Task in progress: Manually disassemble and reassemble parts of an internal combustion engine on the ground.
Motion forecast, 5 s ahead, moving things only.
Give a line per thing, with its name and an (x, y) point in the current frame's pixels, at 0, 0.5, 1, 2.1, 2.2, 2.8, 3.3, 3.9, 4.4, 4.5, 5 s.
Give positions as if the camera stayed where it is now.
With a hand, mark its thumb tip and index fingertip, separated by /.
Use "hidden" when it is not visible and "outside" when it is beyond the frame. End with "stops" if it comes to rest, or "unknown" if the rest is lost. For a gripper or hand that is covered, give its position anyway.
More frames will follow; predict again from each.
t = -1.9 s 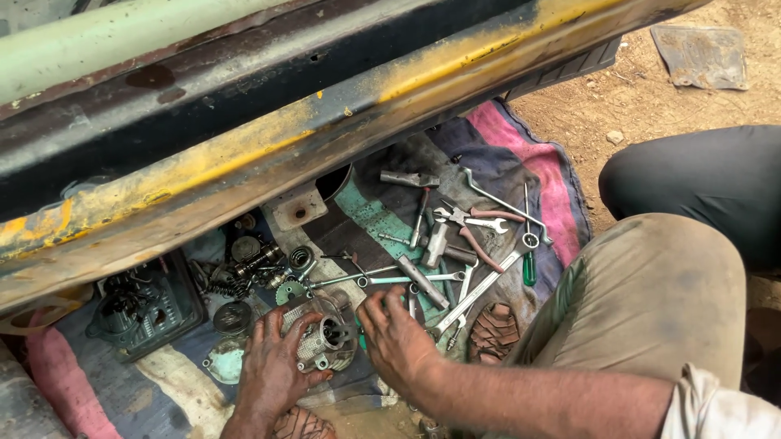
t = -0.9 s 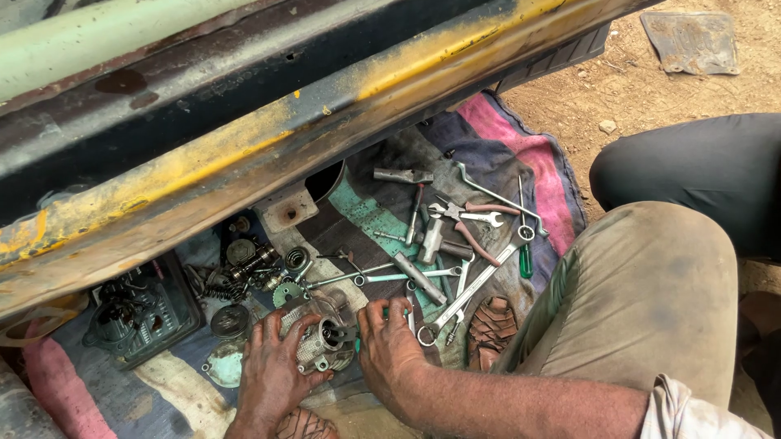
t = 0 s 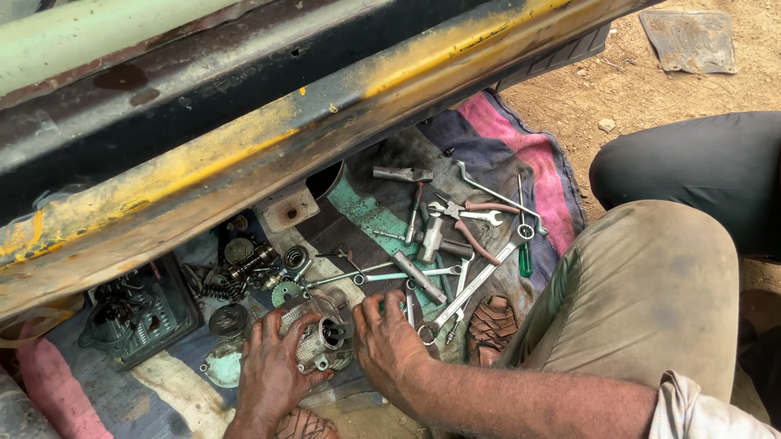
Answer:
aluminium cylinder head: (317, 338) (317, 339) (317, 338) (315, 340) (314, 342) (312, 378) (299, 362) (312, 351) (315, 345) (316, 345) (303, 350)
green-handled pliers: (349, 334) (346, 333) (346, 331) (346, 332) (358, 339) (450, 248) stops
thin steel engine valve: hidden hidden hidden hidden hidden hidden hidden hidden (361, 267) (362, 272) (378, 277)
left hand: (332, 382)/(317, 315) (330, 383)/(318, 316) (329, 382)/(317, 316) (331, 382)/(317, 315) (327, 381)/(316, 313) (278, 420)/(275, 319) (226, 349)/(243, 347) (262, 302)/(264, 307) (274, 293)/(290, 299) (273, 294)/(290, 298) (259, 293)/(277, 303)
right hand: (389, 378)/(373, 331) (378, 369)/(365, 328) (377, 358)/(368, 328) (375, 348)/(372, 328) (398, 345)/(374, 323) (347, 281)/(343, 290) (314, 315)/(336, 310) (346, 280)/(340, 271) (370, 262)/(366, 255) (374, 259)/(369, 251) (385, 293)/(377, 276)

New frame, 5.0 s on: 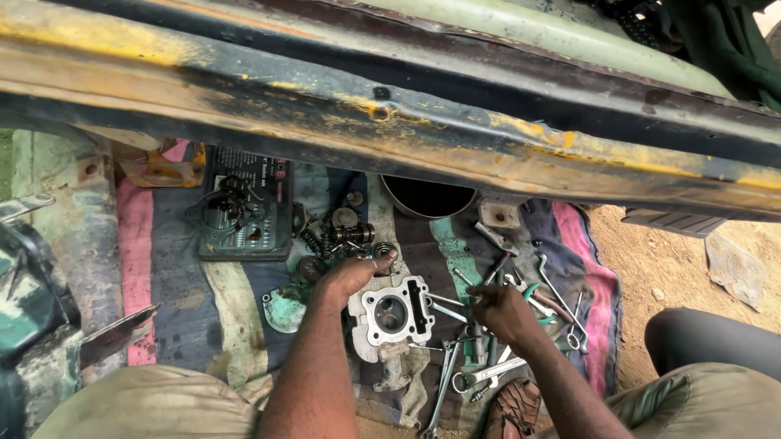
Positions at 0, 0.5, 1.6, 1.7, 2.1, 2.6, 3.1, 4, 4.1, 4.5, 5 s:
thin steel engine valve: (470, 296) (404, 305) (401, 331) (402, 332) (400, 327) (399, 333) (388, 305) stops
left hand: (394, 253)/(375, 270) (388, 255)/(362, 270) (410, 281)/(388, 291) (412, 282)/(388, 290) (404, 273)/(384, 279) (404, 278)/(376, 277) (382, 261)/(347, 250) (369, 312)/(376, 322) (375, 317)/(375, 323) stops
right hand: (473, 312)/(467, 295) (421, 326)/(416, 306) (416, 340)/(413, 330) (411, 338)/(409, 330) (407, 346)/(403, 325) (401, 366)/(401, 342) (413, 338)/(414, 301) (419, 340)/(422, 307) (419, 340)/(422, 307) (407, 352)/(402, 311) (404, 341)/(406, 294)

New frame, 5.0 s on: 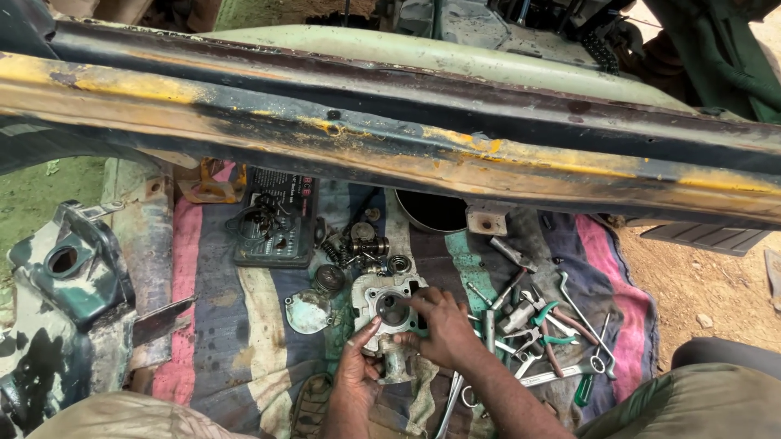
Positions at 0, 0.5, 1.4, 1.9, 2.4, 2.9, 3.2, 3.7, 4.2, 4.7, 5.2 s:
thin steel engine valve: (393, 313) (392, 313) (392, 313) (394, 313) (429, 267) (474, 289) stops
thin steel engine valve: hidden hidden hidden hidden hidden hidden (460, 323) (408, 307) (399, 313) stops
left hand: (377, 320)/(381, 330) (378, 319)/(382, 328) (379, 318)/(385, 324) (384, 330)/(384, 333) (376, 332)/(372, 339) (387, 279)/(364, 264) (399, 263)/(387, 264) (401, 263)/(379, 273) (402, 263)/(385, 280) (404, 265)/(385, 283) (406, 270)/(384, 283)
right hand: (395, 343)/(401, 301) (404, 319)/(396, 316) (417, 324)/(395, 316) (398, 321)/(398, 317) (443, 256)/(449, 255) (467, 361)/(465, 350) (473, 334)/(463, 319) (422, 320)/(418, 311) (411, 322)/(408, 316) (411, 321)/(401, 316) (395, 314)/(408, 309)

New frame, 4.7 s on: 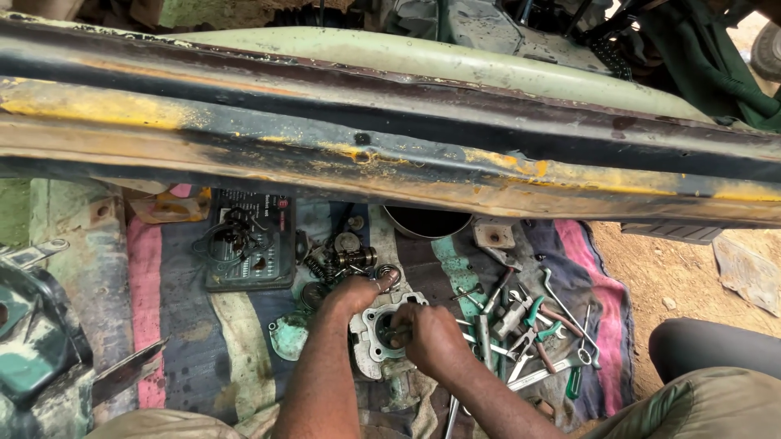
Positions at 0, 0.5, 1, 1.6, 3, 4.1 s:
right hand: (410, 334)/(398, 329) (390, 327)/(405, 320) (388, 328)/(402, 318) (392, 334)/(392, 318) stops

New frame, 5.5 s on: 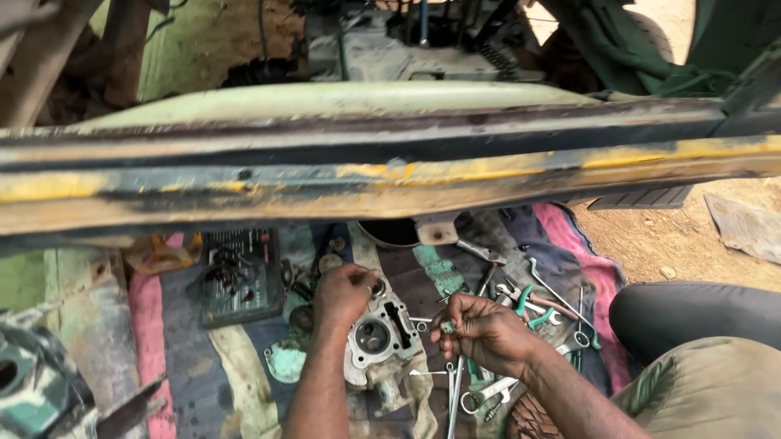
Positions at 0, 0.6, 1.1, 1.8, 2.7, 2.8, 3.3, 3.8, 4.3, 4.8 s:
thin steel engine valve: (442, 324) (451, 323) (426, 279) stops
left hand: (378, 273)/(371, 279) (322, 237)/(316, 250) (274, 257)/(284, 257) (355, 293)/(335, 286) (332, 298)/(328, 310) (331, 299)/(325, 312) (333, 300)/(328, 313) (346, 298)/(330, 305) (347, 297)/(327, 308) (354, 301)/(345, 311)
right hand: (452, 322)/(461, 324) (469, 340)/(460, 342) (468, 342)/(468, 323) (457, 356)/(464, 349) (456, 369)/(459, 356) (454, 369)/(457, 353) (451, 371)/(452, 350) (448, 368)/(449, 351) (449, 368)/(448, 351) (433, 363)/(433, 328)

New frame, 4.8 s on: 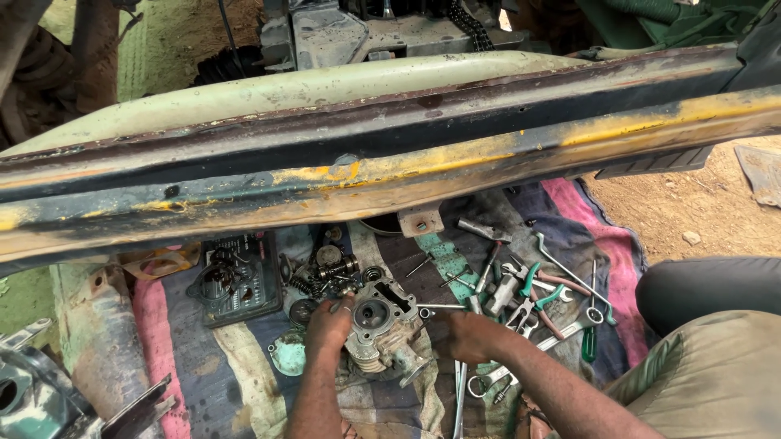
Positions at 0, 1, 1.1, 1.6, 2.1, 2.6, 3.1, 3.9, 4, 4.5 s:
aluminium cylinder head: (384, 328) (416, 365) (417, 366) (411, 352) (403, 337) stops
left hand: (350, 295)/(344, 304) (413, 349)/(397, 340) (415, 350)/(399, 342) (407, 330)/(392, 329) (397, 314)/(383, 315) stops
right hand: (434, 352)/(434, 316) (452, 370)/(450, 333) (451, 370)/(451, 334) (447, 358)/(446, 321) (442, 342)/(438, 335) (421, 360)/(399, 335) (436, 351)/(443, 348) (419, 365)/(406, 346) (428, 350)/(414, 346) (449, 345)/(423, 336)

